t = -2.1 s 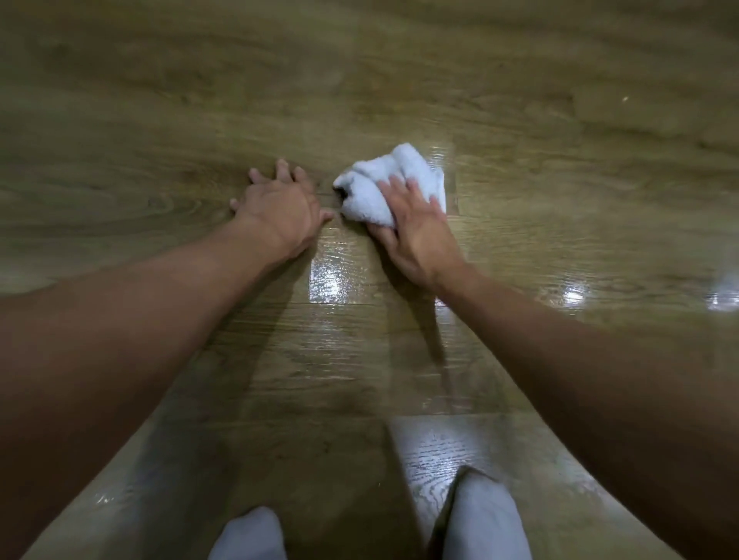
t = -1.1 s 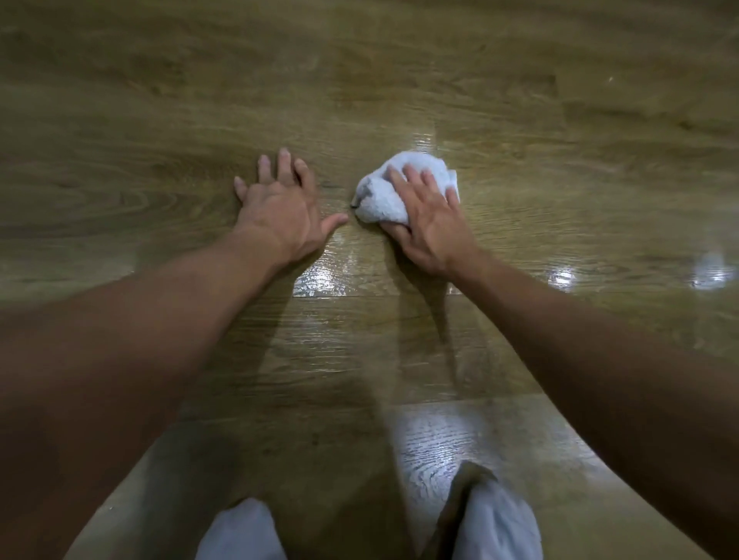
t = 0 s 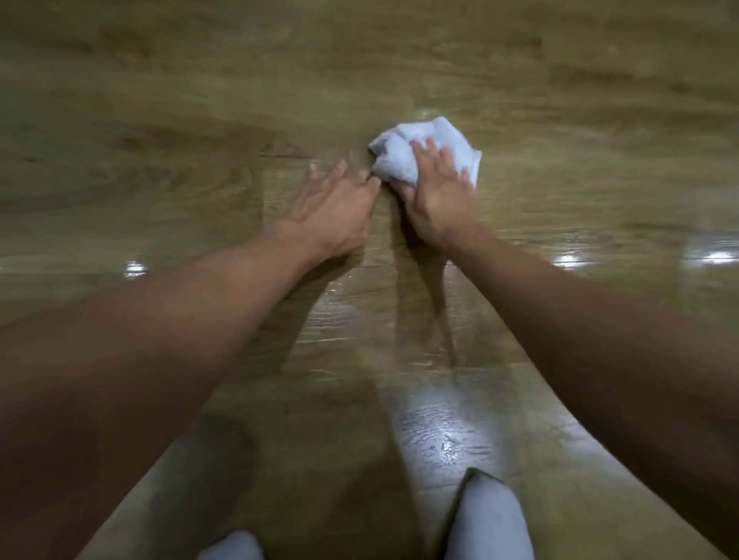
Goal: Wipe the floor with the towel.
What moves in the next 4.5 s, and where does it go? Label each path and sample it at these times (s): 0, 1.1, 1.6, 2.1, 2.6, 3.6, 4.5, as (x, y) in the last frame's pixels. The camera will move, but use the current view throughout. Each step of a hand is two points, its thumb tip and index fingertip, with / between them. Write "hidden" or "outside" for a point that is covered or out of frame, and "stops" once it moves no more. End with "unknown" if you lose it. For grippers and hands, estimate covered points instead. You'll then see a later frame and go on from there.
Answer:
white towel: (425, 155) (478, 182) (498, 176) (564, 196) (563, 217) (594, 283) (635, 245)
left hand: (363, 212)/(371, 190) (382, 210)/(368, 196) (408, 207)/(375, 198) (451, 266)/(462, 237) (489, 305)/(491, 225) (505, 280)/(543, 221) (561, 308)/(553, 208)
right hand: (401, 179)/(420, 141) (449, 199)/(471, 164) (464, 189)/(490, 158) (531, 216)/(557, 182) (528, 229)/(558, 193) (553, 277)/(592, 249) (603, 250)/(624, 219)

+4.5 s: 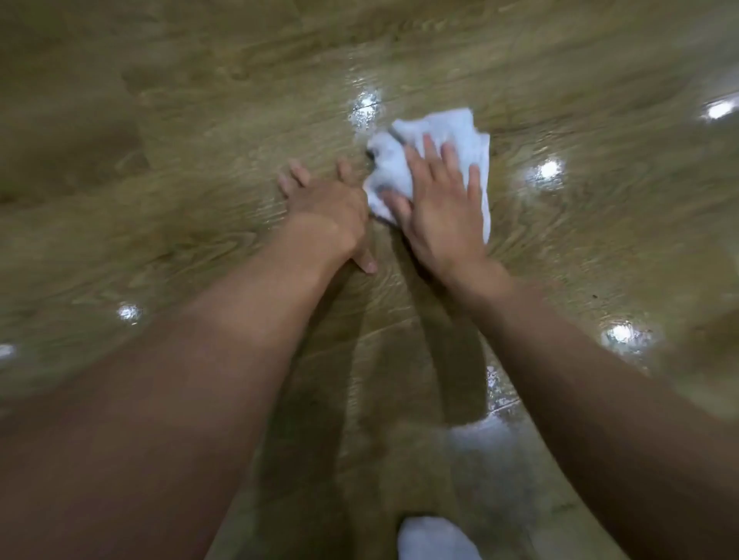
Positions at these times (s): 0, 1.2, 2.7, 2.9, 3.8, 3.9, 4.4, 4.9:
white towel: (430, 171) (510, 221) (470, 226) (465, 195) (346, 390) (343, 360) (312, 389) (294, 362)
left hand: (369, 270)/(333, 157) (368, 266)/(368, 143) (369, 271)/(366, 149) (378, 273)/(351, 196) (290, 340)/(293, 267) (277, 360)/(274, 270) (251, 397)/(229, 277) (215, 417)/(197, 329)
right hand: (391, 189)/(414, 143) (474, 245)/(503, 194) (432, 251)/(450, 197) (429, 211)/(452, 159) (316, 437)/(321, 368) (317, 409)/(326, 336) (282, 433)/(290, 364) (267, 407)/(266, 342)

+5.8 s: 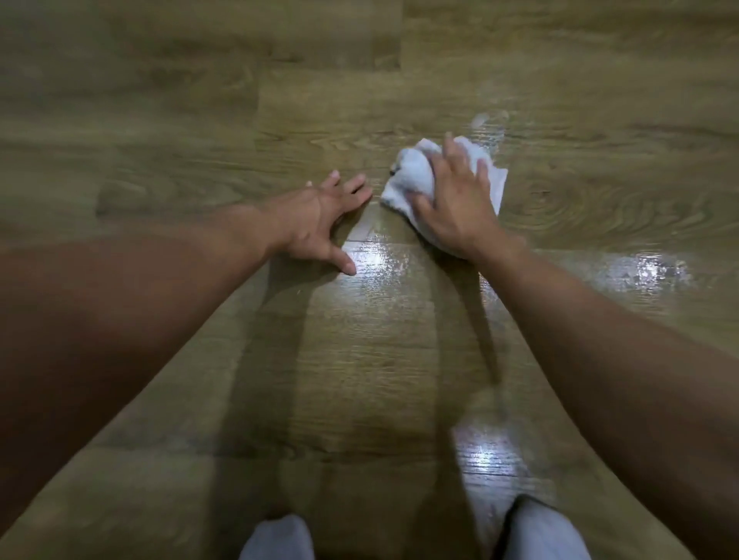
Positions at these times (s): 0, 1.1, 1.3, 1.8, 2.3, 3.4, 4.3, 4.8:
white towel: (443, 188) (292, 224) (302, 160) (263, 189) (200, 270) (309, 315) (321, 248) (431, 271)
left hand: (356, 272)/(368, 183) (232, 236)/(246, 181) (220, 233)/(249, 181) (211, 226)/(219, 181) (133, 268)/(143, 227) (178, 281)/(123, 221) (251, 314)/(195, 218) (248, 307)/(190, 216)
right hand: (413, 194)/(430, 154) (285, 261)/(271, 218) (270, 181)/(276, 140) (256, 220)/(248, 187) (196, 299)/(185, 271) (315, 354)/(288, 314) (302, 270)/(304, 224) (418, 294)/(423, 249)

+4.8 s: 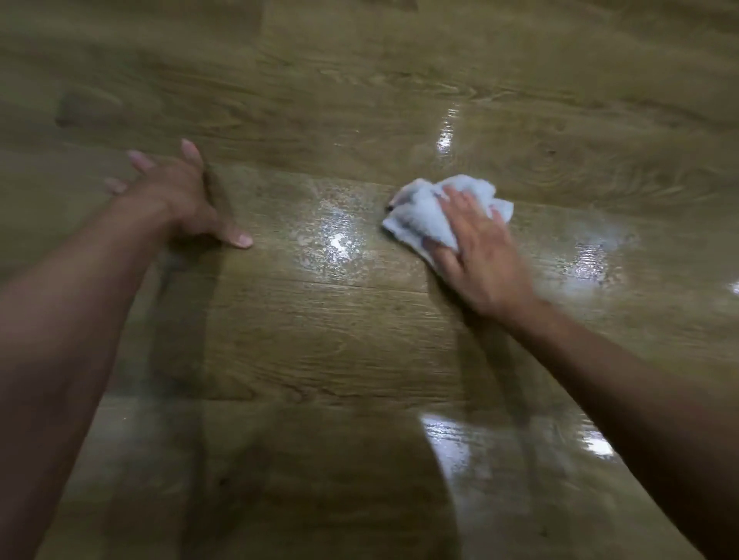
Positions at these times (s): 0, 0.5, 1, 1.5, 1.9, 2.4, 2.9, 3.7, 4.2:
white towel: (446, 217) (454, 256) (514, 274) (497, 286) (540, 255) (636, 267) (686, 273) (657, 353) (650, 341)
left hand: (247, 246)/(178, 138) (316, 308)/(313, 183) (314, 305)/(333, 190) (430, 323)/(451, 248) (428, 321)/(454, 236) (440, 325)/(464, 268) (488, 353)/(508, 263) (484, 356)/(508, 271) (486, 354)/(512, 260)
right hand: (432, 239)/(439, 196) (440, 280)/(445, 234) (500, 294)/(507, 246) (473, 314)/(478, 264) (506, 268)/(534, 218) (601, 272)/(637, 237) (665, 268)/(685, 247) (631, 363)/(660, 324) (619, 350)/(660, 313)

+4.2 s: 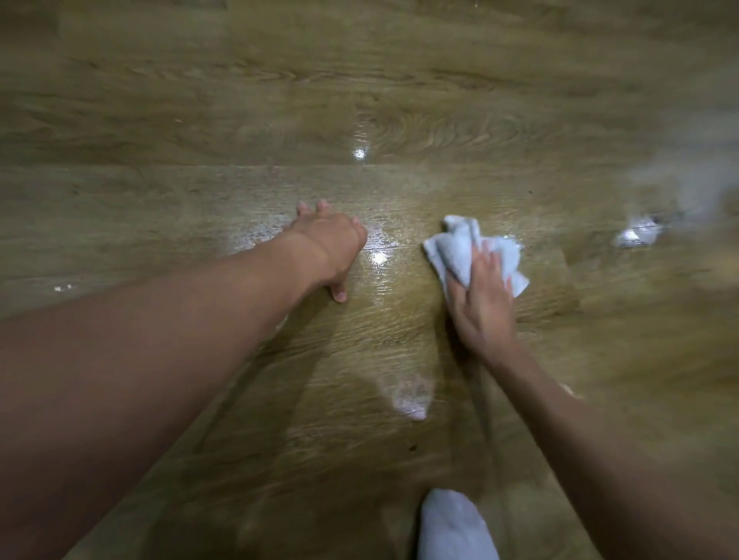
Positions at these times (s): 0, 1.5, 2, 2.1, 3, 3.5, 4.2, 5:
white towel: (473, 260) (367, 268) (351, 236) (325, 290) (312, 254) (236, 340) (153, 234) (6, 371)
left hand: (336, 300)/(350, 215) (284, 306)/(272, 234) (277, 310)/(271, 235) (276, 308)/(266, 238) (246, 309)/(222, 231) (124, 345)/(83, 275) (19, 362)/outside outside
right hand: (452, 273)/(476, 235) (331, 276)/(361, 229) (320, 241)/(338, 203) (290, 300)/(307, 259) (276, 264)/(285, 222) (205, 366)/(189, 322) (124, 242)/(127, 206) outside

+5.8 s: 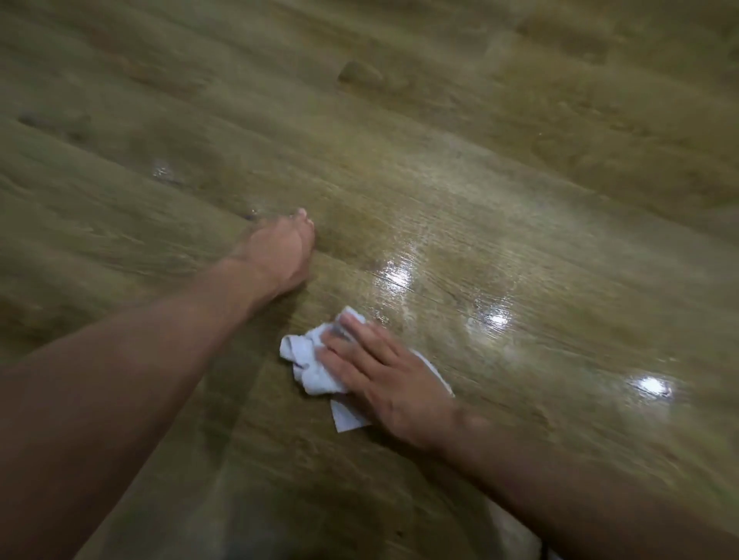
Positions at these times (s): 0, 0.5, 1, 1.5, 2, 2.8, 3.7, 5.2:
white towel: (352, 367) (373, 332) (385, 276) (395, 265) (446, 292) (475, 295) (529, 378) (612, 433)
left hand: (297, 244)/(303, 219) (307, 257)/(305, 217) (334, 280)/(343, 246) (362, 276)/(350, 245) (402, 309)/(402, 261) (414, 366)/(399, 285) (424, 376)/(455, 285) (543, 422)/(537, 348)
right hand: (347, 381)/(324, 345) (365, 345)/(345, 304) (379, 294)/(376, 256) (395, 281)/(396, 244) (442, 307)/(441, 268) (466, 303)/(465, 265) (545, 403)/(534, 356) (594, 468)/(610, 424)

